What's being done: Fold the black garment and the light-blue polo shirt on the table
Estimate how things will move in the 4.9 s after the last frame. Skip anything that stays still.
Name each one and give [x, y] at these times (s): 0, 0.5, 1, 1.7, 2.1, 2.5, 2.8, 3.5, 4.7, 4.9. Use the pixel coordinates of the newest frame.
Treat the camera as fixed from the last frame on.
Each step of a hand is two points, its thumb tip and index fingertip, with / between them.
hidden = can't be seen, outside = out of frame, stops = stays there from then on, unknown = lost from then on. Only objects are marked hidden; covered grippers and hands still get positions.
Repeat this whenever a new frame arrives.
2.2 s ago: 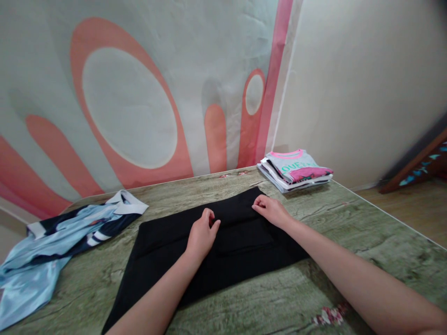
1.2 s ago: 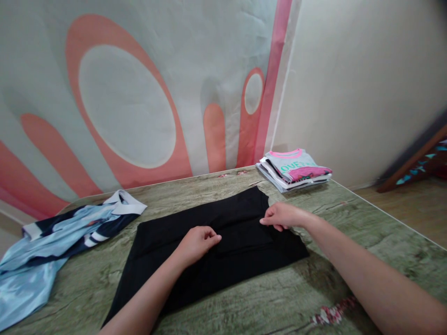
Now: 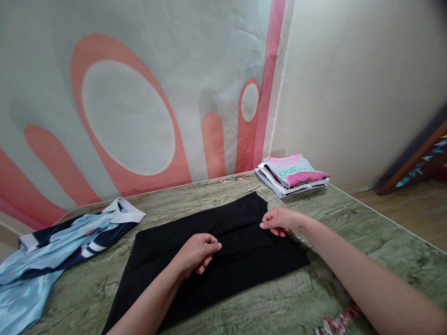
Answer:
black shirt: [215, 259] [216, 259] [205, 253] [225, 259] [203, 255] [211, 255] [218, 254] [222, 253] stops
left hand: [224, 244]/[218, 247] [220, 240]/[217, 248] [246, 273]/[252, 247] [224, 243]/[227, 221] [183, 236]/[185, 221] [182, 296]/[182, 263] [195, 266]/[201, 245] [219, 217]/[220, 204] [210, 210]/[210, 201] [213, 209]/[216, 201]
right hand: [259, 227]/[269, 229] [260, 223]/[267, 227] [257, 223]/[258, 222] [241, 237]/[236, 220] [233, 246]/[227, 226] [230, 207]/[223, 205] [225, 214]/[226, 203] [220, 218]/[218, 205] [223, 203]/[222, 197] [225, 201]/[225, 198]

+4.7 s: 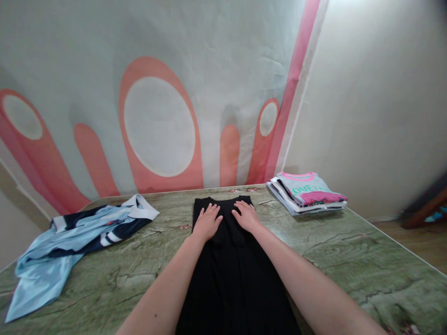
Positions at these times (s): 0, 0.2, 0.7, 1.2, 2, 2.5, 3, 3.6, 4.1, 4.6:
black shirt: [230, 261] [230, 263] [231, 269] [232, 270] [232, 270] [231, 272] [233, 276] [229, 291] [230, 280] [232, 279]
left hand: [221, 216]/[221, 207] [225, 216]/[227, 208] [229, 223]/[228, 207] [230, 224]/[229, 207] [230, 221]/[235, 214] [245, 235]/[247, 217] [252, 262]/[253, 226] [199, 303]/[207, 272] outside [213, 256]/[210, 232]
right hand: [234, 211]/[233, 205] [236, 209]/[236, 207] [240, 210]/[238, 205] [238, 210]/[234, 205] [235, 230]/[231, 219] [259, 246]/[249, 233] [258, 273]/[251, 246] [235, 285]/[214, 277] outside [239, 254]/[236, 231]

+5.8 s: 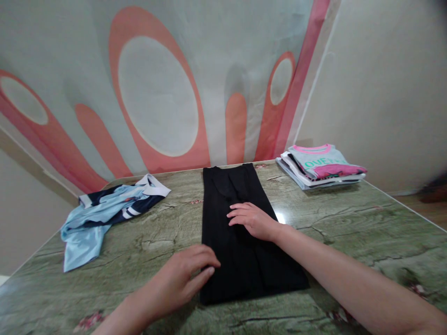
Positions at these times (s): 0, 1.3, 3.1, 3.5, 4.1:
left hand: [213, 270]/[223, 270] [239, 303]/[256, 268] [230, 324]/[232, 294] [221, 299]/[232, 291] [228, 308]/[234, 307]
right hand: [243, 222]/[230, 227] [244, 220]/[231, 224] [287, 304]/[274, 287] [289, 294]/[273, 285] [287, 304]/[271, 288]

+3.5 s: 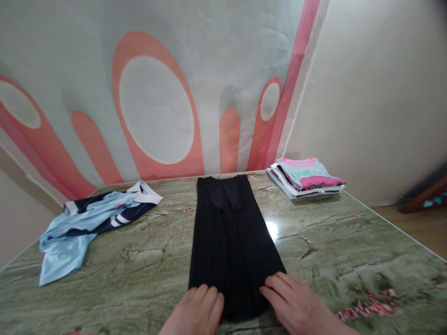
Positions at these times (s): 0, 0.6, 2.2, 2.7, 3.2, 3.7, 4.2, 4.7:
left hand: [210, 309]/[221, 300] [216, 318]/[222, 317] [215, 320]/[231, 312] unknown
right hand: [275, 301]/[261, 292] [272, 310]/[259, 296] [273, 321]/[256, 310] [273, 322]/[253, 317] [289, 302]/[256, 321] [263, 256]/[256, 248] [267, 255]/[252, 237] [255, 315]/[241, 267]

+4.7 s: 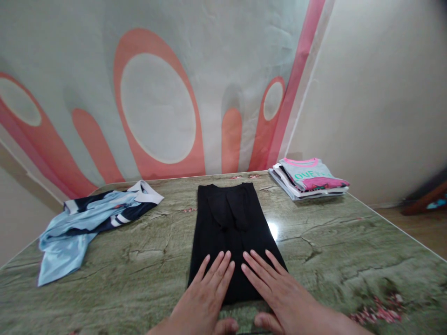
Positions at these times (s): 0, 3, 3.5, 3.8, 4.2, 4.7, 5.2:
black shirt: [233, 238] [231, 254] [227, 228] stops
right hand: [258, 321]/[243, 270] [300, 281]/[284, 273] [248, 200]/[247, 202] [250, 199]/[249, 200] [252, 199]/[253, 199] [252, 199]/[252, 199] [241, 197]/[238, 188]

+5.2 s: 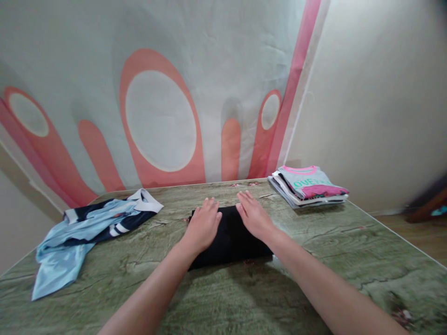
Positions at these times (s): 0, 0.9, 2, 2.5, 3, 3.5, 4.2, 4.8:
black shirt: [230, 237] [228, 237] [199, 239] [211, 235] [207, 233] [217, 242] [233, 269] [232, 266]
left hand: [218, 213]/[218, 205] [228, 229]/[225, 214] [237, 228]/[234, 212] [199, 278]/[203, 249] [185, 267]/[200, 248] [176, 257]/[187, 243] [198, 230]/[196, 232] [199, 234]/[196, 233]
right hand: [241, 206]/[238, 197] [231, 226]/[231, 212] [231, 247]/[236, 250] [253, 233]/[238, 228] [247, 232]/[234, 228] [266, 226]/[255, 223] [256, 223]/[257, 223] [258, 231]/[260, 229]

